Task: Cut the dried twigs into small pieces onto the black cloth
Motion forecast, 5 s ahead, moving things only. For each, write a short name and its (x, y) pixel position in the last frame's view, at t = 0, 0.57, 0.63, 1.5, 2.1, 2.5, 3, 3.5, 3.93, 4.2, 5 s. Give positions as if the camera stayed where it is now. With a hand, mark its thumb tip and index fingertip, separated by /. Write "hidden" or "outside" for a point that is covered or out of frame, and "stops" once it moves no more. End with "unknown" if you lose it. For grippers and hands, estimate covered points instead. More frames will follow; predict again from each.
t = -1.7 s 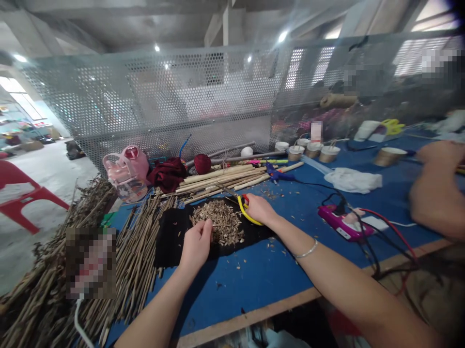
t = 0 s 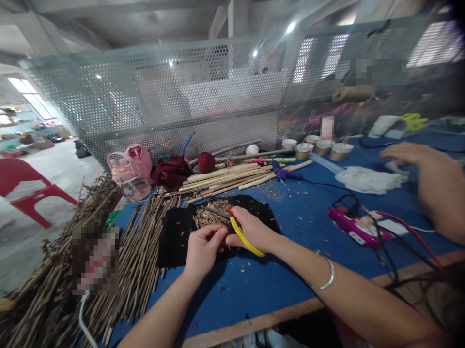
left hand: (227, 229)/(228, 231) (226, 230)/(225, 224) (226, 231)/(226, 226) (224, 228)/(226, 228) (219, 225)/(222, 225) (220, 227)/(226, 233) (218, 226)/(224, 230) (217, 223)/(219, 224) (220, 225)/(223, 228) (219, 224)/(221, 225) (219, 223)/(220, 225)

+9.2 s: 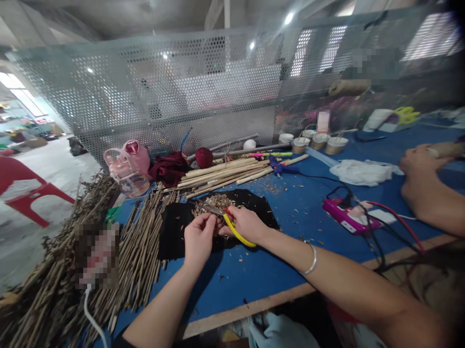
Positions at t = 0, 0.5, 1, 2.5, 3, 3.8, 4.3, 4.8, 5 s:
yellow and red handled scissors: (225, 214) (224, 213) (225, 212) (225, 212) (224, 213) (225, 214) (223, 217) (236, 215) (257, 231)
short dried twig: (216, 217) (215, 218) (216, 217) (207, 213) (210, 215) (206, 213) (206, 217) hidden hidden
left hand: (217, 216)/(218, 218) (215, 216)/(214, 216) (217, 216)/(215, 215) (210, 212)/(210, 212) (212, 213)/(213, 214) (209, 212)/(211, 215) (210, 214)/(214, 218) (210, 223)/(208, 232) (181, 230)/(175, 223)
right hand: (218, 232)/(230, 221) (219, 237)/(229, 218) (218, 235)/(228, 217) (219, 231)/(229, 216) (218, 230)/(229, 218) (218, 232)/(229, 220) (217, 236)/(227, 223) (231, 229)/(244, 225) (249, 243)/(261, 246)

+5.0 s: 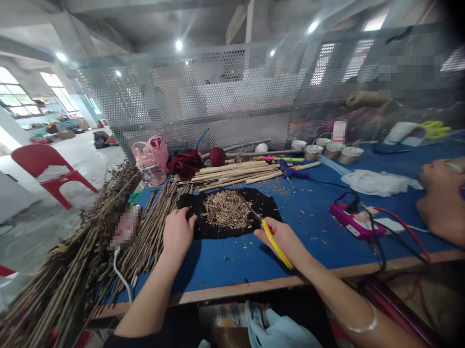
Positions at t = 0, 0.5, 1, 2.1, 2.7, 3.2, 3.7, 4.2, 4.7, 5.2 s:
yellow and red handled scissors: (262, 221) (269, 234) (268, 234) (267, 235) (266, 236) (265, 235) (264, 236) stops
left hand: (194, 214)/(189, 208) (201, 221)/(202, 219) (179, 220)/(175, 216) (185, 220)/(178, 215) (163, 220)/(166, 214) (191, 199)/(177, 191) (165, 202)/(165, 197) (175, 204)/(178, 204) (181, 204)/(179, 199) (180, 200)/(176, 204)
right hand: (254, 230)/(265, 235) (257, 245)/(261, 240) (257, 246)/(260, 237) (255, 246)/(262, 242) stops

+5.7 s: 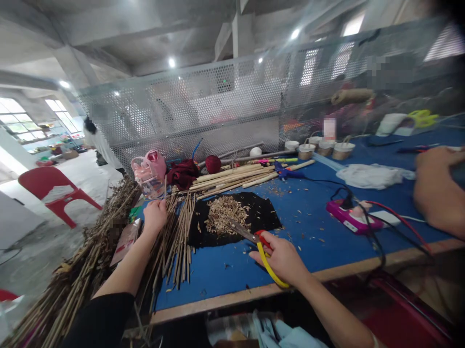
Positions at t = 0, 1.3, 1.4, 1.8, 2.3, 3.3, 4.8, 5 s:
yellow and red handled scissors: (258, 242) (248, 233) (249, 231) (254, 207) (253, 201) (258, 190) hidden (257, 191)
long dried twig: (165, 198) (206, 223) (205, 220) (209, 215) (234, 203) (244, 194) hidden (244, 195)
dried twig piece: hidden hidden (236, 253) (247, 226) hidden hidden hidden (251, 188)
left hand: (165, 201)/(167, 207) (200, 209)/(203, 221) (206, 214)/(208, 227) (215, 217)/(219, 222) (205, 218)/(191, 195) (194, 226)/(193, 220) (202, 222)/(201, 211) (194, 224)/(195, 216)
right hand: (252, 253)/(256, 245) (244, 254)/(248, 254) (249, 256)/(253, 255) (254, 228)/(259, 223) (243, 215)/(249, 216) (248, 198)/(253, 198) unknown

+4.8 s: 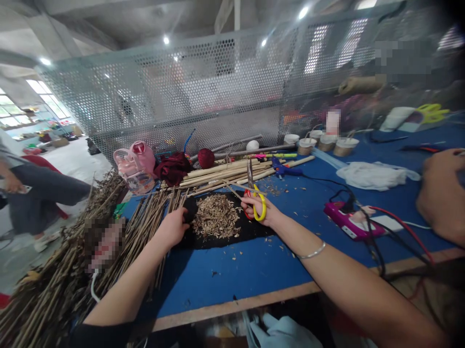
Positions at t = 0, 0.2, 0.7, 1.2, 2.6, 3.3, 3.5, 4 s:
yellow and red handled scissors: hidden (251, 191) (250, 192) (244, 192) (255, 182) (228, 211) (227, 214) (224, 220)
black cloth: (222, 220) (223, 220) (222, 221) (213, 222) stops
long dried twig: hidden (237, 195) (235, 195) (227, 203) (212, 247) (218, 236) (221, 238) (222, 240)
left hand: (190, 224)/(190, 211) (181, 225)/(184, 216) (189, 222)/(187, 221) (159, 207)/(158, 206) (214, 217)/(216, 213) (214, 217)/(212, 215) (216, 219)/(213, 218) (217, 221)/(213, 220)

